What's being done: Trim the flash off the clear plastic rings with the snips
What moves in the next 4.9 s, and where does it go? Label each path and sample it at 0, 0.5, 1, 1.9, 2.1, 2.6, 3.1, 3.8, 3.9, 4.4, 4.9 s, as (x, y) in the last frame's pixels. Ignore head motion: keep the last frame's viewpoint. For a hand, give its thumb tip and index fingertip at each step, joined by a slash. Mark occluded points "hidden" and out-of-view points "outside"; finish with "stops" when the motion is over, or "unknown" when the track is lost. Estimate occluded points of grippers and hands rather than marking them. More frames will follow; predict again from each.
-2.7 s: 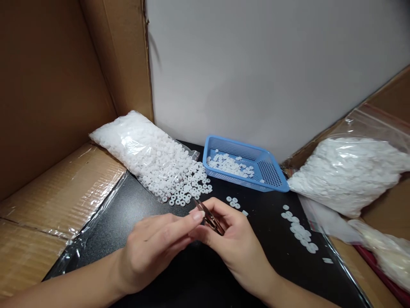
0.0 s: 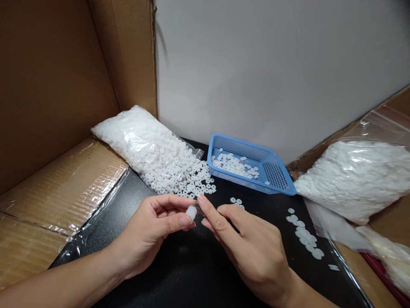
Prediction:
small metal snips: (202, 211) (202, 212) (210, 206) (207, 219) stops
short stack of clear plastic rings: (191, 213) (190, 212) (192, 214) (191, 217) stops
left hand: (199, 215)/(196, 205) (196, 214)/(194, 205) (197, 222)/(194, 203) (193, 221)/(197, 208) (193, 221)/(199, 210) (196, 224)/(201, 213) (196, 225)/(201, 212) (197, 227)/(200, 212) (197, 228)/(200, 212) (195, 228)/(200, 211) (194, 228)/(197, 211)
right hand: (211, 219)/(197, 192) (210, 218)/(197, 196) (216, 212)/(204, 191) (212, 228)/(201, 210) (212, 228)/(201, 210) (211, 229)/(200, 210) (211, 230)/(200, 211) (213, 230)/(200, 211) (214, 230)/(201, 211) stops

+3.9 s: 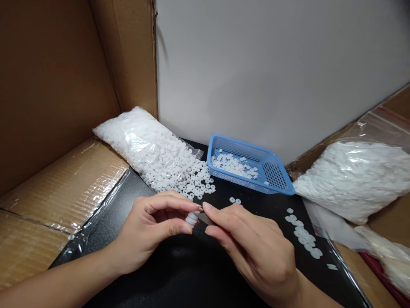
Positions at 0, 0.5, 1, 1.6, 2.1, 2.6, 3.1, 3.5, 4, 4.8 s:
small metal snips: (206, 218) (206, 218) (207, 219) (206, 220) (206, 220) (206, 220) (234, 216) (216, 230) (217, 223) (249, 179)
short stack of clear plastic rings: (192, 219) (191, 217) (191, 217) (191, 220) (192, 220) (192, 220) (192, 218) (193, 216) (194, 222) (231, 170)
left hand: (196, 225)/(199, 210) (194, 226)/(200, 209) (193, 226)/(196, 209) (194, 229)/(198, 210) (195, 229)/(200, 211) (195, 229)/(200, 211) (195, 227)/(197, 210) (197, 225)/(193, 201) (201, 225)/(199, 199) (181, 194)/(184, 198)
right hand: (213, 228)/(200, 209) (213, 226)/(202, 207) (214, 228)/(203, 207) (211, 228)/(201, 209) (211, 230)/(200, 211) (213, 229)/(200, 210) (228, 224)/(211, 194) (198, 224)/(192, 202) (192, 230)/(188, 213) (226, 175)/(224, 167)

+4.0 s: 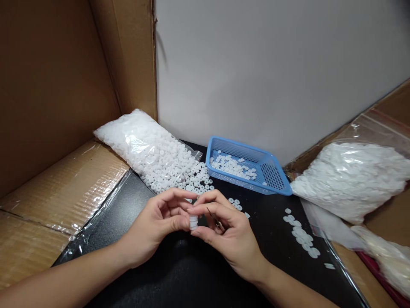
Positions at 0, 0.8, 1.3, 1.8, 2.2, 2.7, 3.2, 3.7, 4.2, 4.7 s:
small metal snips: (216, 222) (246, 180) (220, 188) (195, 196) (191, 198) (189, 204) (216, 210) (218, 204) (215, 212) (216, 214)
short stack of clear plastic rings: (193, 222) (229, 171) hidden hidden hidden hidden hidden hidden hidden hidden
left hand: (200, 224)/(198, 199) (181, 194)/(183, 198) (174, 205)/(181, 200) (170, 204)/(171, 203) (168, 206)/(170, 206) (175, 209)/(174, 211) (201, 233)/(197, 227) (203, 224)/(198, 226) (205, 209)/(199, 223) (206, 204)/(210, 221)
right hand: (191, 229)/(188, 213) (225, 176)/(223, 168) (209, 186)/(206, 188) (192, 199)/(184, 198) (190, 202)/(186, 200) (183, 208)/(183, 207) (192, 220)/(200, 208) (197, 221)/(205, 209) (192, 232)/(199, 202) (190, 233)/(199, 205)

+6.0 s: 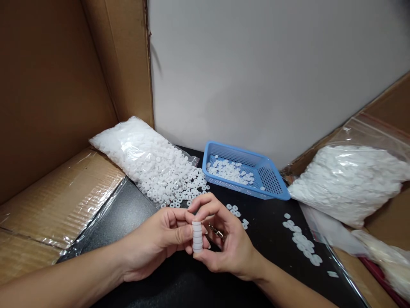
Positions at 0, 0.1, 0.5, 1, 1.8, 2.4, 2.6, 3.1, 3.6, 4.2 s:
small metal snips: (216, 231) (216, 231) (217, 230) (215, 229) (216, 233) (214, 232) (214, 232) (215, 231) (214, 229) (205, 251)
tall stack of clear plastic rings: (197, 237) (198, 238) (199, 239) (198, 238) (200, 242) (200, 240) (199, 238) (199, 238) (198, 234) (190, 216)
left hand: (208, 227)/(212, 232) (209, 228)/(212, 232) (209, 244)/(213, 239) (209, 244)/(205, 233) (208, 236)/(208, 238) (211, 254)/(206, 240) (210, 254)/(206, 238) (207, 236)/(207, 233) (200, 219)/(205, 225) (194, 210)/(190, 207)
right hand: (191, 258)/(196, 225) (192, 259)/(195, 226) (192, 261)/(198, 227) (191, 257)/(197, 225) (193, 263)/(196, 229) (193, 264)/(197, 226) (193, 261)/(195, 226) (194, 260)/(195, 225) (194, 253)/(195, 222) (203, 228)/(189, 229)

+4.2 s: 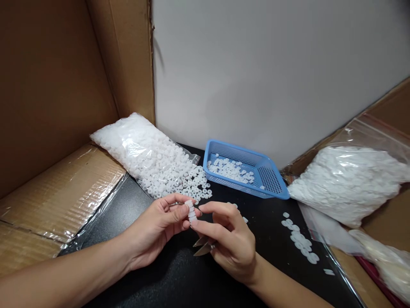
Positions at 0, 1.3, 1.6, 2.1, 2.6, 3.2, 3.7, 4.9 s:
small metal snips: (205, 246) (247, 211) (203, 200) (202, 203) (205, 201) (213, 216) (217, 224) (216, 228)
short stack of clear plastic rings: hidden hidden hidden hidden hidden (197, 207) (198, 221) (199, 230)
left hand: (195, 206)/(191, 204) (206, 177)/(203, 184) (185, 196)/(190, 196) (182, 202)/(182, 210) (190, 202)/(187, 196) (202, 208)/(191, 206) (204, 215)/(193, 214) (209, 224)/(197, 218)
right hand: (204, 224)/(190, 225) (247, 207)/(235, 211) (208, 202)/(195, 199) (197, 203)/(198, 204) (197, 201)/(198, 201) (190, 217)/(197, 206) (191, 230)/(197, 217) (192, 238)/(200, 226)

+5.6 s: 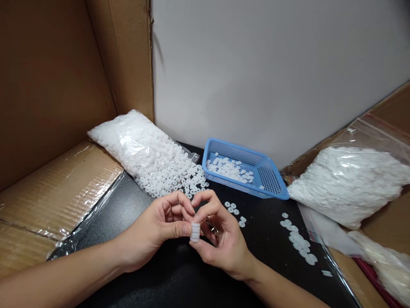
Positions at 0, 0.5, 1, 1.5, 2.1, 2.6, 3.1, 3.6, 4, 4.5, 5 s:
small metal snips: (213, 228) (213, 228) (213, 227) (214, 226) (216, 227) (218, 229) (218, 224) (218, 228) (218, 227) (221, 219) (273, 236)
short stack of clear plastic rings: (195, 232) (195, 232) (196, 230) (196, 227) (197, 225) (196, 223) (195, 214) (197, 216) (202, 215) (202, 216) (239, 229)
left hand: (205, 227)/(191, 217) (202, 220)/(193, 216) (203, 226)/(193, 216) (202, 225)/(194, 216) (202, 225)/(196, 215) (200, 223)/(192, 211) (196, 213)/(201, 207) (196, 216)/(188, 218) (196, 216)/(184, 215) (197, 213)/(196, 208) (240, 219)/(237, 224)
right hand: (188, 241)/(195, 227) (189, 245)/(194, 228) (190, 243)/(195, 223) (189, 241)/(196, 222) (190, 237)/(197, 221) (189, 234)/(197, 218) (193, 218)/(199, 211) (194, 220)/(201, 215) (195, 217)/(202, 213) (196, 225)/(204, 215) (233, 240)/(239, 223)

